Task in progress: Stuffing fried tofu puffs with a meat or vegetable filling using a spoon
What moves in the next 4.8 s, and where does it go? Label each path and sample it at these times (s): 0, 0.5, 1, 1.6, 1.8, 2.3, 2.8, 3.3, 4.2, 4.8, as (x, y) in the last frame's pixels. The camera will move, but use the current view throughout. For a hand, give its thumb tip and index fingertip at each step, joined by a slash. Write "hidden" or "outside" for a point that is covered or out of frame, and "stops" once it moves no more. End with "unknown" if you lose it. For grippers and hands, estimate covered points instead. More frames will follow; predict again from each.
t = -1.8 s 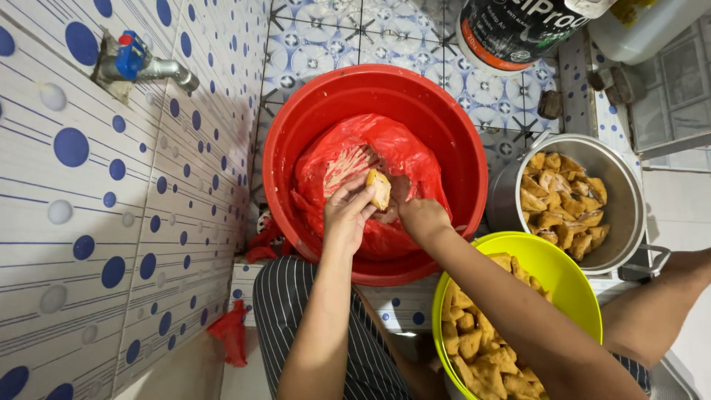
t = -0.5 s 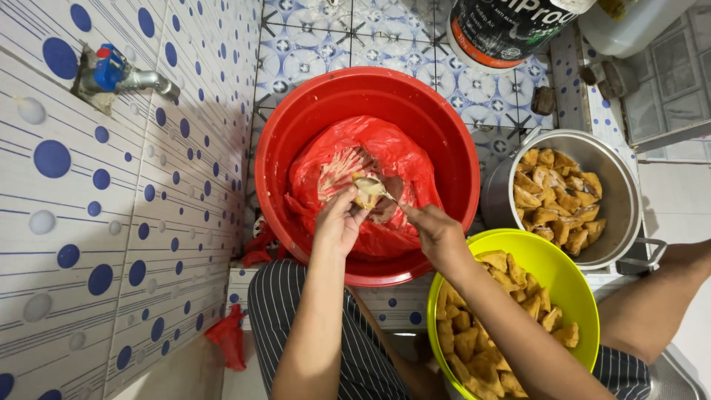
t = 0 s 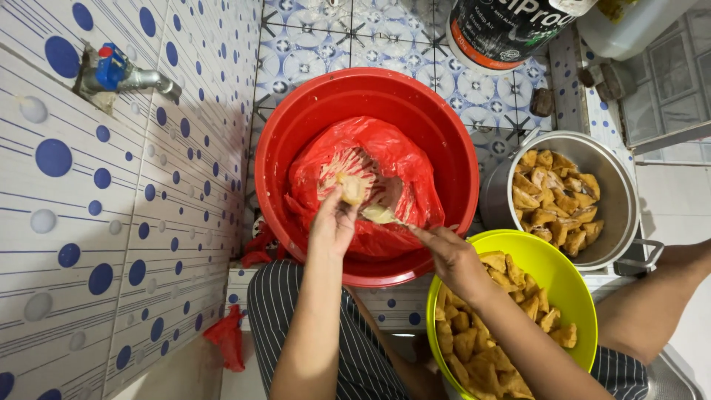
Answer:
metal spoon: (378, 214) (394, 212) (374, 218) (386, 190) (385, 187) (381, 182) (377, 175) (363, 178) (382, 204) (385, 196)
fried tofu puff: (352, 190) (351, 186) (352, 185) (349, 188) (350, 190) (350, 187) (350, 188) (357, 191) (343, 185) (371, 197)
left hand: (339, 186)/(342, 186) (341, 184)/(337, 180) (341, 183)/(338, 178) (340, 184)/(337, 181) (340, 184)/(337, 181) (341, 183)/(337, 180) (340, 184)/(336, 182) (345, 185)/(343, 186) (332, 184)/(335, 183) (364, 191)/(361, 186)
right hand: (432, 246)/(412, 231) (416, 218)/(409, 219) (404, 227)/(398, 222) (426, 212)/(413, 203) (422, 213)/(418, 216) (403, 223)/(404, 224) (413, 206)/(407, 197) (399, 216)/(391, 203) (430, 248)/(411, 228) (421, 233)/(412, 222)

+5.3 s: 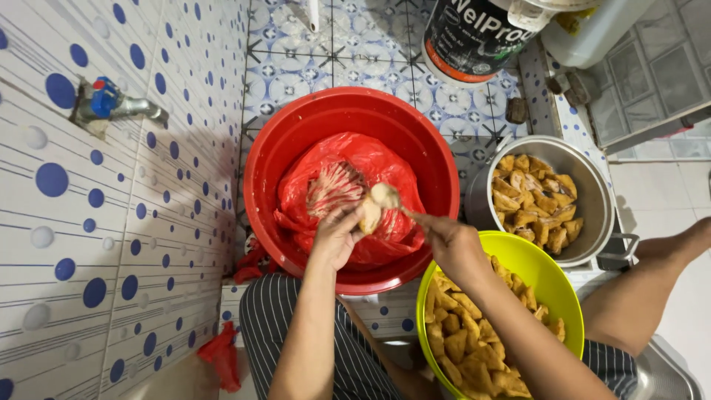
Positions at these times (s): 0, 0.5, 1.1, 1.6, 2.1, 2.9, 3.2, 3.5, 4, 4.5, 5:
metal spoon: (384, 196) (434, 241) (684, 268) (646, 218) (637, 217) (646, 217) outside (663, 318) (607, 320) (599, 316) (513, 323)
fried tofu puff: (369, 214) (348, 214) (376, 227) (506, 205) hidden hidden hidden hidden hidden hidden hidden
left hand: (363, 208)/(362, 203) (340, 208)/(345, 203) (373, 217)/(377, 215) (524, 206)/(499, 192) (549, 205)/(525, 202) (527, 214)/(527, 208) (481, 274)/(475, 266) (501, 357)/(493, 325) (487, 341)/(485, 332) (470, 324)/(455, 309) (492, 360)/(489, 340)
right hand: (425, 232)/(409, 217) (477, 272)/(463, 259) (659, 299)/(646, 310) (690, 213)/(692, 234) (628, 243)/(624, 245) (636, 252)/(632, 250) (704, 275)/(680, 275) (641, 348)/(619, 342) (587, 353)/(573, 353) (581, 353)/(561, 349) (499, 374)/(500, 363)

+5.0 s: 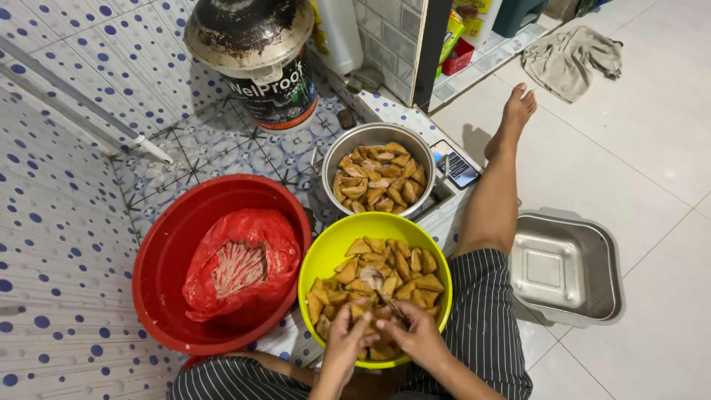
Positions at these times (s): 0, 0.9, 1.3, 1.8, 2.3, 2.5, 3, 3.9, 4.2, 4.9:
metal spoon: (371, 278) (377, 269) (375, 268) (365, 278) (354, 285) (348, 282) (280, 249) (251, 313) (246, 305) hidden
fried tofu puff: (359, 314) (374, 322) (374, 324) (366, 335) (362, 331) (354, 333) (295, 287) (205, 268) (196, 272) (196, 271)
left hand: (370, 316)/(367, 302) (369, 322)/(371, 304) (386, 337)/(377, 315) (364, 334)/(374, 316) (354, 327)/(362, 318) (351, 330)/(352, 323) (285, 283)/(289, 278) (198, 269)/(198, 264) (189, 272)/(188, 267) (192, 269)/(189, 267)
right hand: (379, 324)/(380, 314) (378, 323)/(376, 313) (377, 325)/(379, 316) (374, 331)/(372, 323) (373, 329)/(368, 323) (364, 326)/(360, 324) (304, 280)/(303, 272) (285, 310)/(268, 304) (292, 296)/(267, 293) (278, 264)/(282, 270)

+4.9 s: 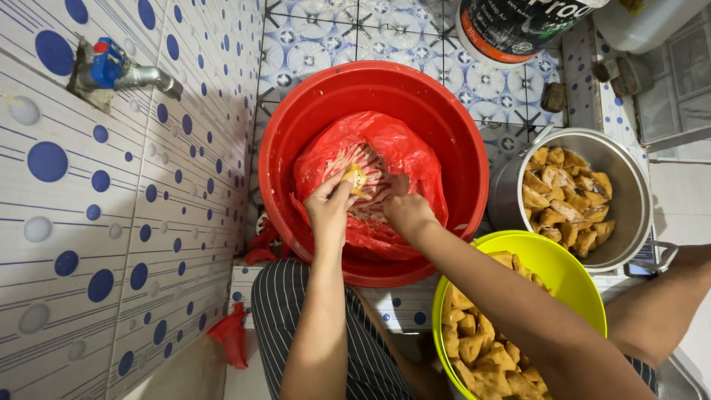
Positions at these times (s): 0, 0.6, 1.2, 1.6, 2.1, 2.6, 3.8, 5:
metal spoon: hidden hidden (398, 180) (384, 180) (376, 193) (398, 199) (401, 200) (390, 173)
fried tofu puff: (354, 179) (357, 178) (363, 181) (373, 193) (372, 186) (363, 179) stops
left hand: (355, 177)/(346, 166) (357, 177)/(348, 166) (363, 179)/(354, 168) (370, 186)/(366, 181) (360, 186)/(365, 185) (352, 182)/(354, 177) (363, 181)/(354, 164) (358, 177)/(358, 172)
right hand: (401, 210)/(399, 217) (414, 219)/(410, 222) (434, 212)/(429, 205) (414, 221)/(408, 208) (412, 230)/(401, 218) (438, 236)/(423, 223) (422, 208)/(418, 210) (427, 211)/(421, 197)

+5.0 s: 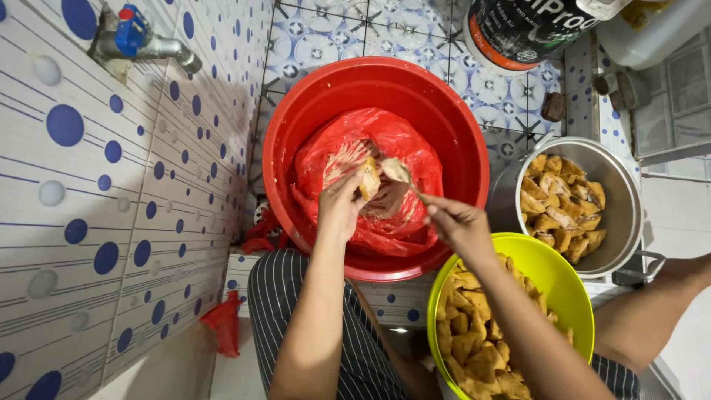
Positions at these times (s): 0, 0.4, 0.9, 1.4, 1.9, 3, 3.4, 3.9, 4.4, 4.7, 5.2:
metal spoon: (396, 170) (375, 185) (388, 194) (404, 193) (439, 184) (548, 304) (549, 313) (561, 311) (578, 311) (576, 317) (544, 318)
fried tofu puff: (369, 178) (372, 178) (365, 180) (388, 187) (397, 207) (512, 217) (581, 202) hidden hidden hidden hidden
left hand: (362, 173)/(362, 168) (362, 176)/(365, 176) (352, 177)/(358, 177) (383, 185)/(381, 172) (396, 203)/(396, 193) (520, 220)/(511, 218) (589, 214)/(578, 193) (559, 221)/(565, 213) (468, 315)/(496, 313) (463, 304)/(477, 298) (524, 368)/(521, 351)
right hand: (430, 210)/(425, 196) (413, 222)/(402, 210) (430, 235)/(415, 220) (443, 231)/(434, 219) (472, 230)/(461, 217) (564, 355)/(554, 338) (558, 359)/(552, 341) (562, 358)/(559, 341) (572, 355)/(565, 339) (567, 362)/(558, 346) (520, 374)/(526, 360)

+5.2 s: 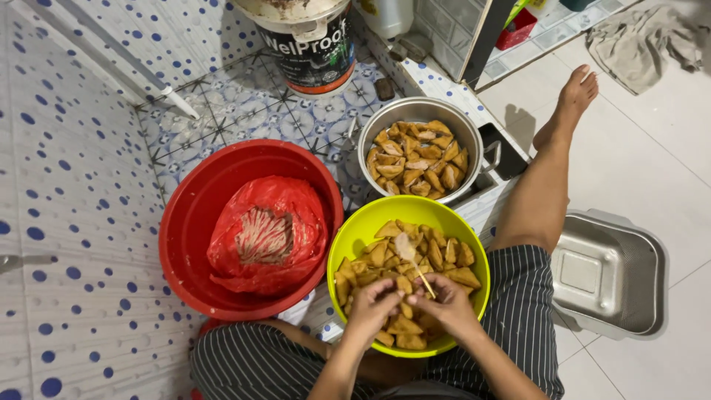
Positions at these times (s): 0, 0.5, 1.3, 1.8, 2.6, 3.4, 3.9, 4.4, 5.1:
metal spoon: (404, 247) (379, 285) (373, 290) (367, 292) (473, 238) (506, 251) outside outside hidden
fried tofu puff: (403, 288) (389, 326) (386, 341) (369, 339) (312, 321) (352, 294) (377, 278) (359, 285) (212, 286)
lime-green bowl of tofu puffs: (409, 277) (409, 277) (409, 277) (409, 277) (409, 271) (423, 280) (642, 261) (647, 270) (636, 266)
left hand: (404, 294)/(405, 282) (399, 341)/(392, 318) (381, 344)/(384, 327) (362, 344)/(364, 330) (313, 328)/(312, 303) unknown
right hand: (410, 300)/(413, 287) (394, 333)/(393, 321) (393, 336)/(389, 323) (387, 332)/(384, 324) (476, 276)/(487, 270) (506, 300)/(503, 296) (689, 343)/(700, 354) (658, 340)/(657, 347) (532, 245)/(526, 230)

